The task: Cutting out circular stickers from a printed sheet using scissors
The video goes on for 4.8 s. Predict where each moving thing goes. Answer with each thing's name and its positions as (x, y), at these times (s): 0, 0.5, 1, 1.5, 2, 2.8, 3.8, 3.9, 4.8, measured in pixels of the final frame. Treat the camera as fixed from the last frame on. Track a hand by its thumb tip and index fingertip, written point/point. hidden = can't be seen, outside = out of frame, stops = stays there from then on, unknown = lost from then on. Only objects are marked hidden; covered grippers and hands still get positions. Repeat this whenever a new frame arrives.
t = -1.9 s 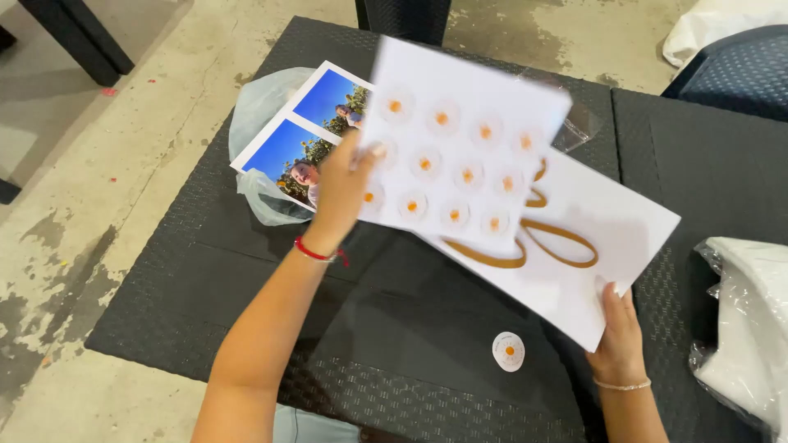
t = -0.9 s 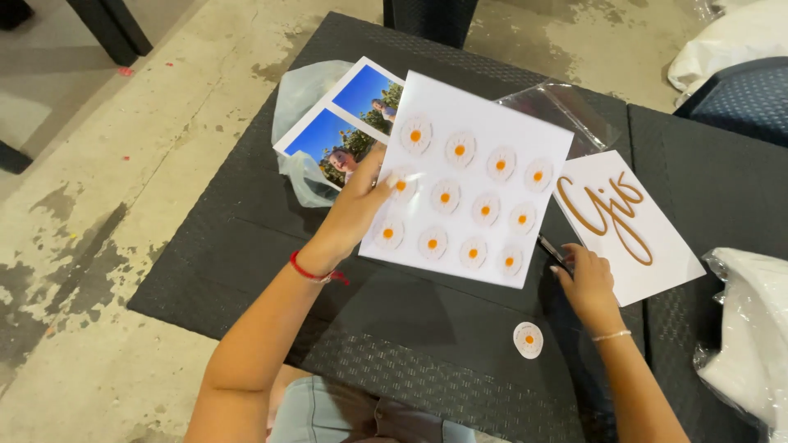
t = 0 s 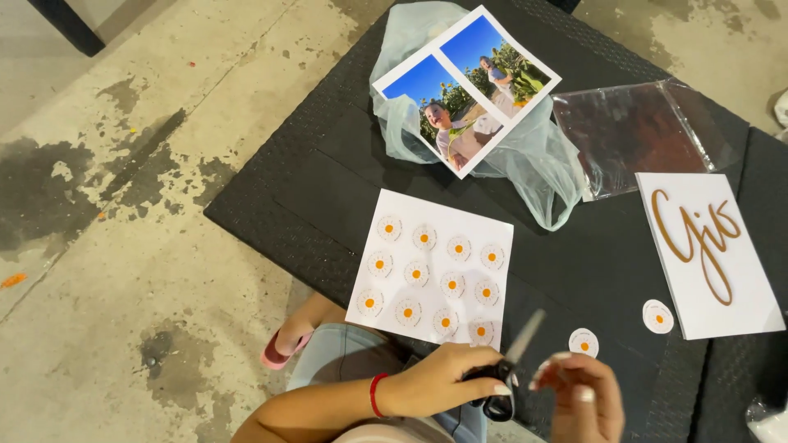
white sheet of sun stickers: (433, 271) (433, 271) (436, 268) (385, 180) (404, 206) (419, 238) (425, 231) (422, 235) (371, 254)
black-handled scissors: (505, 367) (555, 352) (508, 332) (561, 345) (520, 350) (537, 323) (526, 324) (522, 322) (518, 328)
left hand: (503, 387)/(507, 382) (341, 304)/(319, 316) (368, 251)/(373, 262) (329, 224)/(307, 191) (341, 260)/(317, 233) (364, 301)/(328, 268) (326, 270)/(340, 222) (317, 268)/(362, 225) (410, 289)/(461, 309)
right hand: (581, 387)/(564, 366) (530, 372)/(524, 358) (494, 348)/(492, 324) (570, 352)/(542, 333) (528, 389)/(490, 343) (525, 351)/(507, 337) (506, 349)/(502, 324) (502, 347)/(497, 324) (503, 360)/(488, 349)

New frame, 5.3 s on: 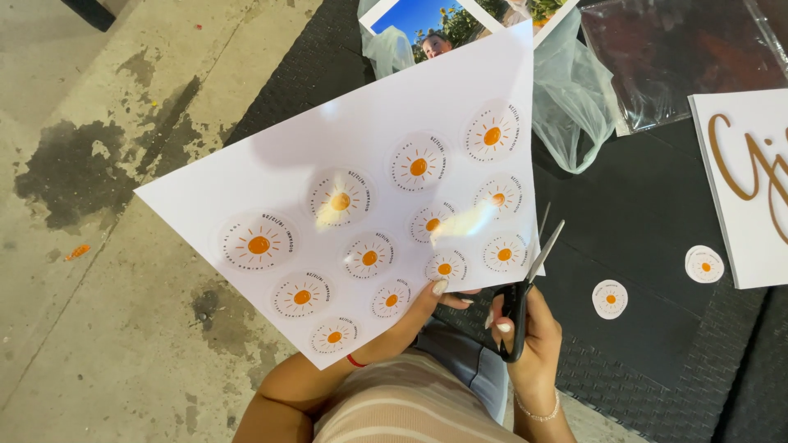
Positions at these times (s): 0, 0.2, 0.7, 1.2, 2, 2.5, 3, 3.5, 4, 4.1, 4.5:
white sheet of sun stickers: (379, 207) (380, 206) (378, 203) (388, 192) (399, 192) (411, 188) (429, 181) (449, 156) (442, 162) (446, 162) (471, 160)
black-handled scissors: (522, 287) (524, 288) (524, 292) (523, 296) (529, 299) (528, 300) (524, 302) (514, 302) stops
left hand: (442, 285)/(467, 269) (441, 286)/(469, 275) (441, 276)/(455, 259) (441, 289)/(444, 254) (405, 275)/(404, 248) (428, 285)/(434, 265) (430, 294)/(447, 282) (471, 274)/(473, 254) (466, 280)/(475, 289) (466, 281)/(468, 272) (464, 275)/(468, 273)
right hand: (502, 317)/(497, 310) (502, 317)/(499, 314) (500, 325)/(505, 290) (501, 332)/(506, 294) (508, 335)/(511, 292) (510, 341)/(509, 297) (503, 345)/(508, 300) (496, 342)/(494, 300) (495, 340)/(498, 290) (494, 341)/(494, 296) (494, 341)/(500, 294)

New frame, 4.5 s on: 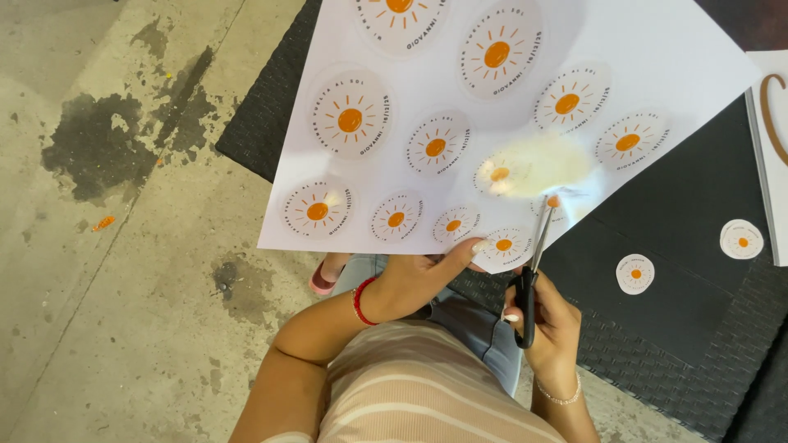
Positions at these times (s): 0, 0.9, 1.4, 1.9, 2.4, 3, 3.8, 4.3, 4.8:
white sheet of sun stickers: (492, 123) (537, 107) (562, 109) (592, 128) (595, 132) (604, 141) (634, 138) (616, 139) (608, 136)
left hand: (482, 245)/(486, 244) (479, 237)/(476, 256) (477, 233)/(494, 216) (481, 240)/(483, 235) (483, 243)/(492, 235) (479, 239)/(465, 242) (506, 242)/(504, 240) (502, 246)/(510, 231) (502, 247)/(495, 250)
right hand: (510, 313)/(518, 267) (507, 317)/(515, 274) (507, 321)/(514, 275) (510, 328)/(516, 279) (513, 324)/(513, 286) (509, 325)/(511, 295) (500, 309)/(506, 263) (500, 307)/(497, 279) (499, 305)/(496, 286)

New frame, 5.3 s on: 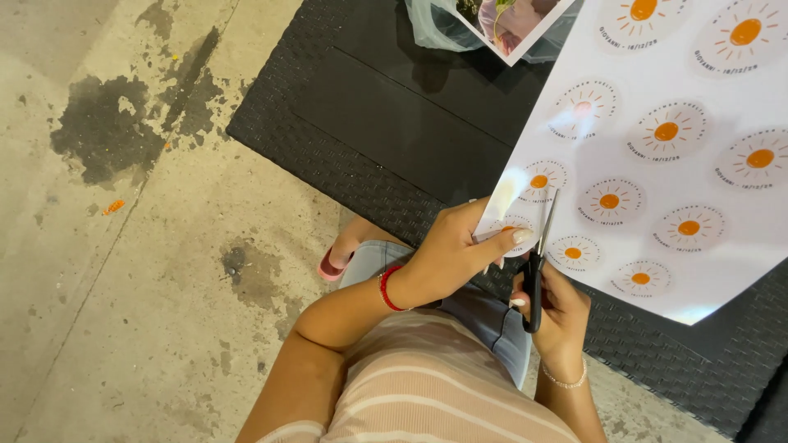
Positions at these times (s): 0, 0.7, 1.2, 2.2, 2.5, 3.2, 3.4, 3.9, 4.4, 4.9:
white sheet of sun stickers: (665, 148) (686, 176) (622, 169) (661, 204) (664, 223) (664, 249) (666, 258) (676, 276) (676, 269) (666, 280)
black-handled scissors: (537, 257) (537, 263) (538, 273) (532, 265) (533, 267) (536, 270) (540, 270) (546, 273) (567, 272) (568, 276)
left hand: (524, 235)/(513, 241) (525, 228)/(518, 226) (524, 247)/(526, 239) (504, 251)/(506, 251) (503, 253)/(500, 254) (497, 252)/(493, 257) (502, 251)/(496, 256) (508, 248)/(512, 265) (547, 251)/(532, 270) (545, 256)/(531, 276)
right hand: (516, 297)/(524, 256) (525, 303)/(521, 250) (536, 311)/(516, 269) (524, 307)/(520, 262) (528, 309)/(525, 265) (529, 314)/(530, 270) (531, 316)/(535, 268) (538, 319)/(539, 271) (545, 325)/(555, 264) (540, 320)/(556, 272)

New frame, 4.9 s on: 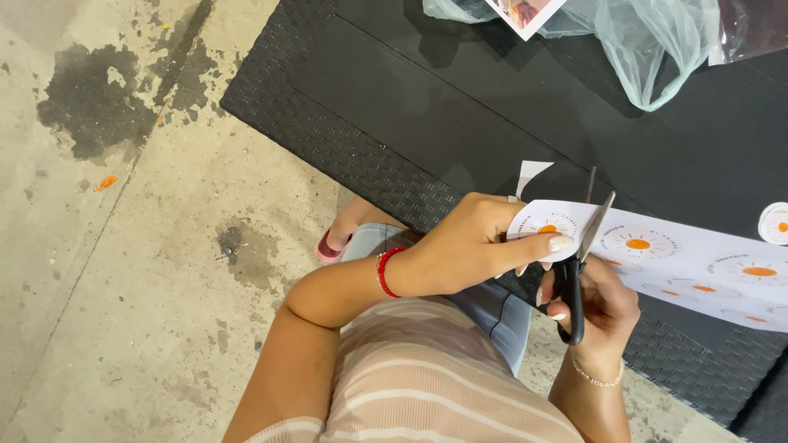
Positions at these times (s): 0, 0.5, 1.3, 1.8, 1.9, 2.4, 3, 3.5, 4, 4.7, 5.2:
white sheet of sun stickers: (687, 271) (683, 286) (692, 285) (686, 284) (684, 274) (679, 285) (673, 302) (703, 300) (688, 309) (686, 318) (690, 322)
black-handled scissors: (575, 263) (575, 266) (583, 272) (582, 274) (582, 271) (581, 270) (583, 274) (603, 282) (604, 283) (597, 280) (597, 284)
left hand: (558, 242)/(541, 263) (562, 243)/(539, 261) (568, 246)/(515, 257) (567, 255)/(528, 273) (561, 251)/(528, 271) (560, 252)/(523, 269) (553, 255)/(518, 272) (586, 252)/(538, 265) (581, 259)/(530, 266) (574, 254)/(524, 259) (572, 256)/(513, 252)
right hand: (544, 308)/(563, 259) (548, 308)/(567, 262) (559, 319)/(574, 271) (560, 326)/(569, 268) (559, 322)/(568, 263) (557, 314)/(571, 263) (555, 320)/(575, 269) (573, 331)/(581, 277) (576, 336)/(594, 270) stops

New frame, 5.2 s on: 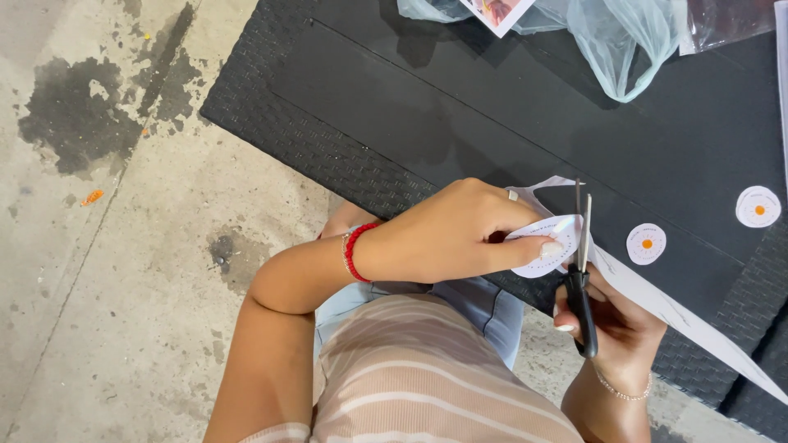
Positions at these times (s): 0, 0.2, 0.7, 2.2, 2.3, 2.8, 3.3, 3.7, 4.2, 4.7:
white sheet of sun stickers: (662, 305) (666, 305) (672, 302) (667, 285) (669, 285) (672, 286) (676, 283) (674, 283) (678, 269) (661, 222)
black-handled scissors: (580, 274) (585, 269) (588, 268) stops
left hand: (548, 247)/(492, 246) (564, 228)/(532, 243) (566, 237)/(525, 253) (559, 230)/(505, 227) (558, 226)/(501, 216) (574, 230)/(513, 242) (572, 230)/(517, 243) (570, 234)/(505, 235) (561, 231)/(520, 235) (573, 232)/(513, 238)
right hand: (557, 325)/(577, 264) (561, 322)/(574, 260) (562, 324)/(576, 255) (563, 321)/(584, 259) (564, 319)/(584, 259) (574, 323)/(580, 261) stops

